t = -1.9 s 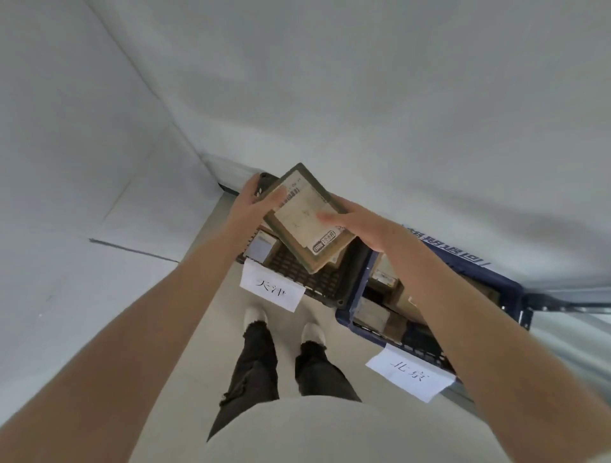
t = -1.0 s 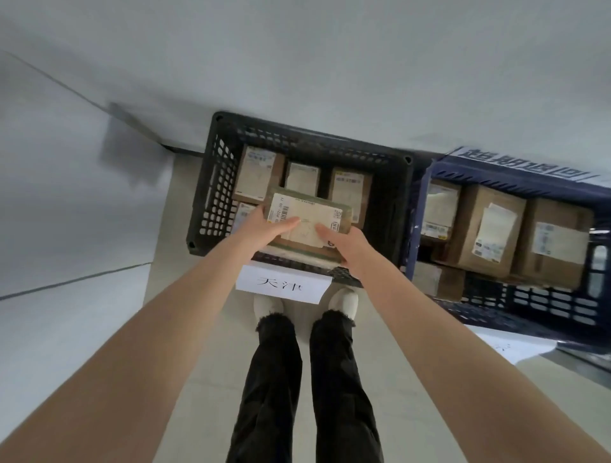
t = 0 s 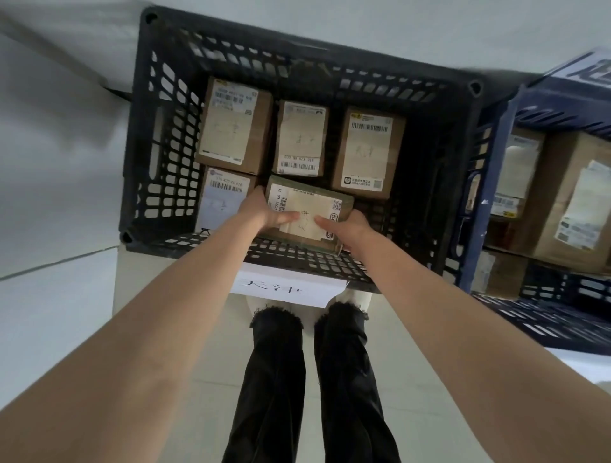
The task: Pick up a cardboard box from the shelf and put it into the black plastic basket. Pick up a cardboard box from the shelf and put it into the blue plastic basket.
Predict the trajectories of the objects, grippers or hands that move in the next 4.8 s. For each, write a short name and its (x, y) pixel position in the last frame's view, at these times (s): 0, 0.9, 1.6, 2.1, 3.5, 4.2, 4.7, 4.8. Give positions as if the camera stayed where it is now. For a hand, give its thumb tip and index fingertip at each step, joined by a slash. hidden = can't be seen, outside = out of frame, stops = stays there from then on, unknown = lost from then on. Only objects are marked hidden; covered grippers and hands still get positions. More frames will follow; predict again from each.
small cardboard box with olive tape: (307, 214) (309, 217) (347, 350) hidden hidden hidden hidden hidden
left hand: (303, 217)/(276, 199) (298, 207)/(262, 164) outside unknown
right hand: (311, 220)/(327, 215) (323, 210)/(358, 204) outside unknown

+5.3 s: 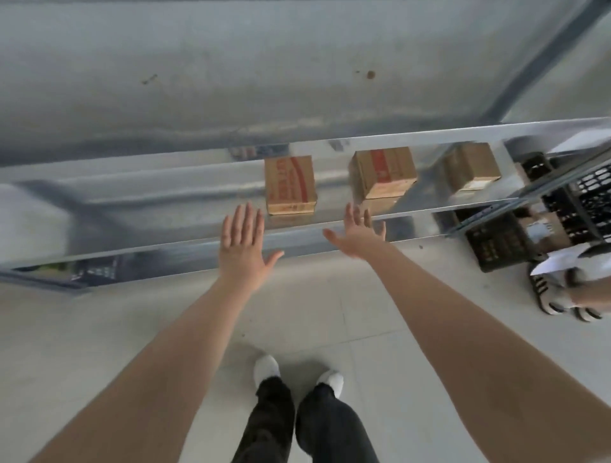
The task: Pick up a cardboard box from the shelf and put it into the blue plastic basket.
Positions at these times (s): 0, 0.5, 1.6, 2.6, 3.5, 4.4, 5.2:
flat cardboard box with curved red stripe: (290, 183) (290, 183) (293, 172) (297, 176) (299, 179) (289, 180) (108, 326)
left hand: (281, 246)/(256, 205) (272, 191)/(254, 185) (277, 202)/(267, 170) (275, 148)/(284, 166) (276, 154)/(286, 163) (278, 184)/(270, 174) (92, 346)/(84, 336)
right hand: (325, 228)/(350, 201) (310, 197)/(328, 188) (309, 201)/(316, 169) (317, 151)/(306, 170) (319, 161)/(305, 170) (296, 181)/(300, 174) (138, 320)/(146, 302)

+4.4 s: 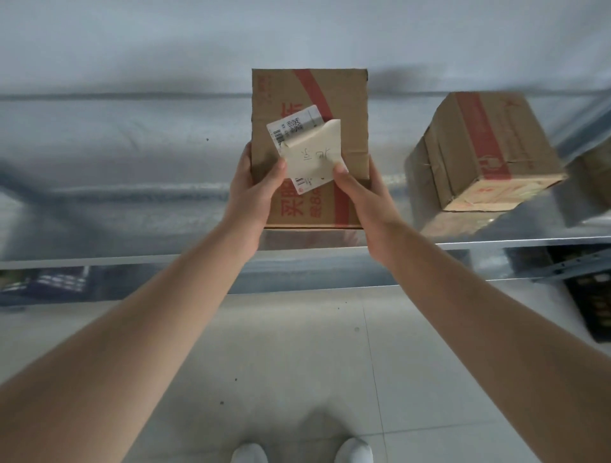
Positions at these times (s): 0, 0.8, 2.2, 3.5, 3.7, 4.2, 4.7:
flat cardboard box with curved red stripe: (310, 148) hidden hidden outside outside outside outside

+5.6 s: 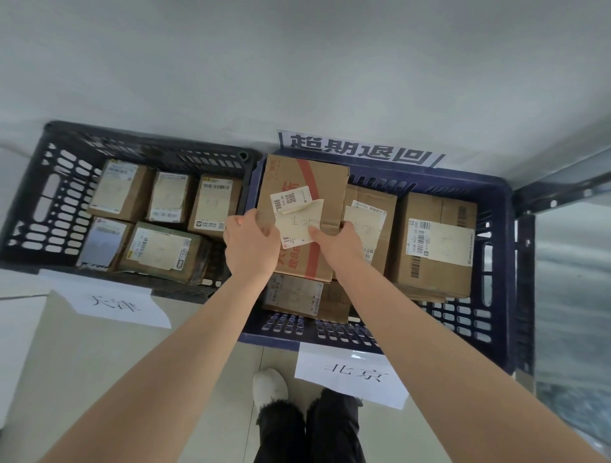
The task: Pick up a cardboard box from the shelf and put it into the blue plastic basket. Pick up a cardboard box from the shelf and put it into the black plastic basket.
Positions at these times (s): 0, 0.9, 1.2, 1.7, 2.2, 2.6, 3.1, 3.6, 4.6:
left hand: (269, 224)/(253, 208) outside/(396, 437) outside unknown
right hand: (311, 225)/(338, 224) outside outside unknown

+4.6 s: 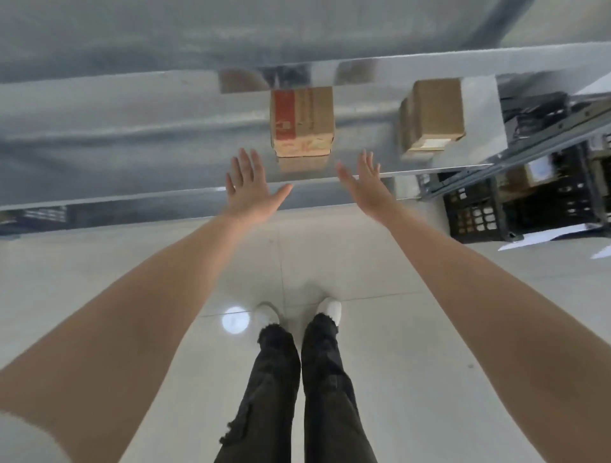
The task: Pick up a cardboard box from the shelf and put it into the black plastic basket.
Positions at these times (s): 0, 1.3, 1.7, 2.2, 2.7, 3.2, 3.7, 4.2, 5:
Happy shopping cardboard box with red band: (303, 120) (292, 89) (291, 95) (295, 107) (291, 77) (300, 105) (297, 98) (296, 107) (234, 189)
left hand: (290, 183)/(252, 149) (276, 139)/(272, 109) (271, 89)/(282, 97) (248, 75)/(283, 100) (259, 100)/(278, 87) (246, 74)/(281, 104) (265, 116)/(274, 109) (293, 116)/(279, 101) (223, 211)/(210, 197)
right hand: (334, 165)/(362, 152) (316, 130)/(322, 108) (309, 101)/(320, 99) (324, 73)/(303, 95) (316, 112)/(311, 96) (338, 74)/(308, 91) (322, 120)/(305, 111) (307, 111)/(322, 114) (241, 203)/(244, 190)

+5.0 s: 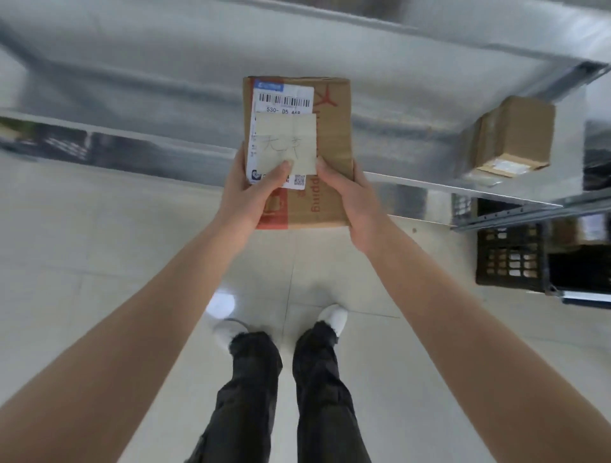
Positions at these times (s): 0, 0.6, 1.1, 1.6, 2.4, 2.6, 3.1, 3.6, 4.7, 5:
Happy shopping cardboard box with red band: (299, 153) outside hidden hidden hidden hidden outside outside outside outside
left hand: (291, 169)/(277, 151) outside unknown
right hand: (313, 166)/(316, 155) outside unknown

